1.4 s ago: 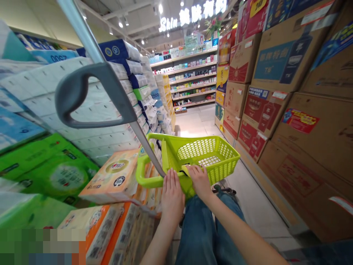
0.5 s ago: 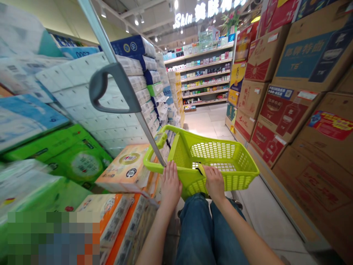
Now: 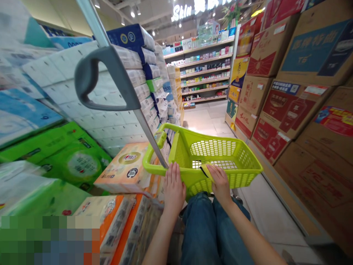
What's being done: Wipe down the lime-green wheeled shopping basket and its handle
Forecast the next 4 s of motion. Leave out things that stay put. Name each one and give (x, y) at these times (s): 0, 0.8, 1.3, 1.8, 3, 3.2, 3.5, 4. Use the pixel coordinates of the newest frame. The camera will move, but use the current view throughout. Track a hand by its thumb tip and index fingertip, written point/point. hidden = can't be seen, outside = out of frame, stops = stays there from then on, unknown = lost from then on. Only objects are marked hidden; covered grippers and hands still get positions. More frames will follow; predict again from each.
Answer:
yellow sponge with dark scouring side: (207, 170) (212, 169) (190, 168) (226, 169) (193, 168) (195, 169) (225, 169) (190, 168)
left hand: (180, 182)/(179, 163) (186, 181)/(184, 162) (186, 179)/(185, 161) (185, 181)/(187, 163) stops
right hand: (216, 179)/(207, 165) (221, 180)/(212, 163) (197, 178)/(189, 162) (235, 181)/(225, 163) (202, 182)/(193, 163) (206, 181)/(196, 163) (235, 181)/(224, 163) (196, 179)/(188, 162)

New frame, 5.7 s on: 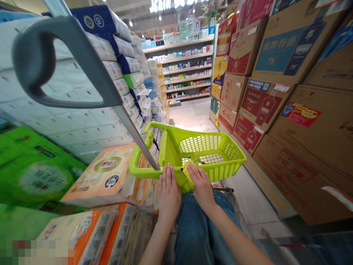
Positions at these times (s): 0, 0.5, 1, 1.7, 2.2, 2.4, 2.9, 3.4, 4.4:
yellow sponge with dark scouring side: (188, 170) (201, 167) (178, 171) (210, 167) (178, 171) (180, 171) (210, 167) (177, 170) (211, 166)
right hand: (197, 182)/(187, 165) (208, 182)/(201, 161) (187, 183)/(177, 165) (217, 180)/(210, 161) (185, 182)/(177, 165) (187, 182)/(179, 166) (217, 179)/(210, 161) (183, 182)/(176, 164) (217, 179)/(211, 159)

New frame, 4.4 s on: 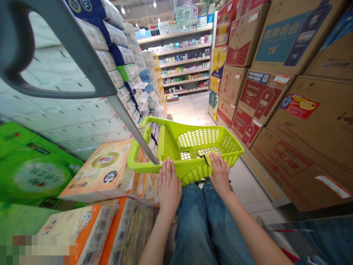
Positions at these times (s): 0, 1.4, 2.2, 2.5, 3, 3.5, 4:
yellow sponge with dark scouring side: (210, 159) (209, 159) (179, 164) (192, 163) (206, 160) (178, 164) (209, 159)
right hand: (216, 171)/(210, 153) (217, 168)/(208, 153) (187, 173)/(178, 158) (201, 171)/(191, 156) (212, 169)/(205, 153) (186, 172)/(177, 158) (217, 168)/(207, 154)

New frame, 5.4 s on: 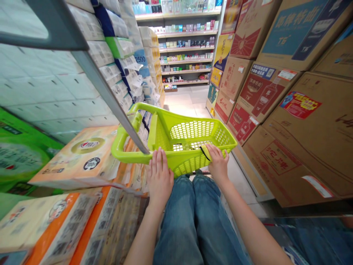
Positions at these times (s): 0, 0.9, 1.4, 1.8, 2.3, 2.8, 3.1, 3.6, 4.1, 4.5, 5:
lime-green wheeled shopping basket: (176, 139) (177, 140) (177, 140) (178, 139) (177, 140) (178, 141) (178, 141) (180, 144) (183, 148) stops
yellow sponge with dark scouring side: (206, 152) (180, 154) (193, 152) (170, 154) (202, 152) (170, 155) (175, 154) (207, 152) (174, 157) (210, 152) (175, 156)
right hand: (213, 160)/(206, 145) (189, 165)/(180, 148) (198, 164)/(192, 146) (177, 166)/(169, 149) (210, 163)/(203, 146) (175, 165)/(167, 149) (183, 165)/(175, 148) (214, 160)/(208, 145) (183, 165)/(173, 149) (218, 161)/(211, 145) (183, 165)/(174, 149)

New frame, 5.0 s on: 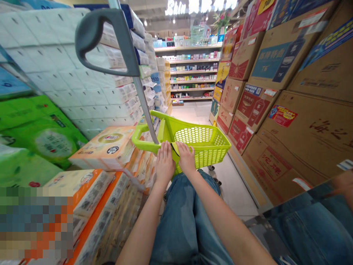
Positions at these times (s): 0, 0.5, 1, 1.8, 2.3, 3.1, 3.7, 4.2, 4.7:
yellow sponge with dark scouring side: (176, 148) (206, 148) (182, 149) (180, 149) (208, 148) (199, 155) (223, 159) (213, 156) (206, 154)
left hand: (171, 159)/(170, 142) (173, 158)/(170, 142) (171, 159)/(170, 142) (171, 159)/(169, 142) (171, 159)/(174, 143) (193, 161)/(196, 148) (194, 165)/(198, 149) stops
right hand: (181, 156)/(176, 143) (209, 155)/(206, 143) (189, 157)/(183, 144) (187, 158)/(179, 143) (214, 155)/(207, 144) (202, 161)/(199, 150) (228, 171)/(224, 154) (220, 168)/(213, 152) (209, 164)/(205, 149)

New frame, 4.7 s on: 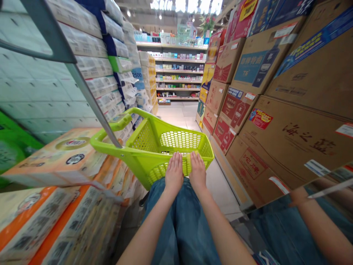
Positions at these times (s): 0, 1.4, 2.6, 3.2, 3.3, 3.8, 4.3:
yellow sponge with dark scouring side: (191, 159) (205, 161) (210, 161) (186, 160) (192, 160) (203, 160) (191, 160)
right hand: (194, 170)/(190, 153) (210, 170)/(204, 154) (214, 171)/(210, 154) (193, 171)/(185, 155) (198, 172)/(191, 155) (206, 169)/(203, 154) (198, 170)/(191, 154)

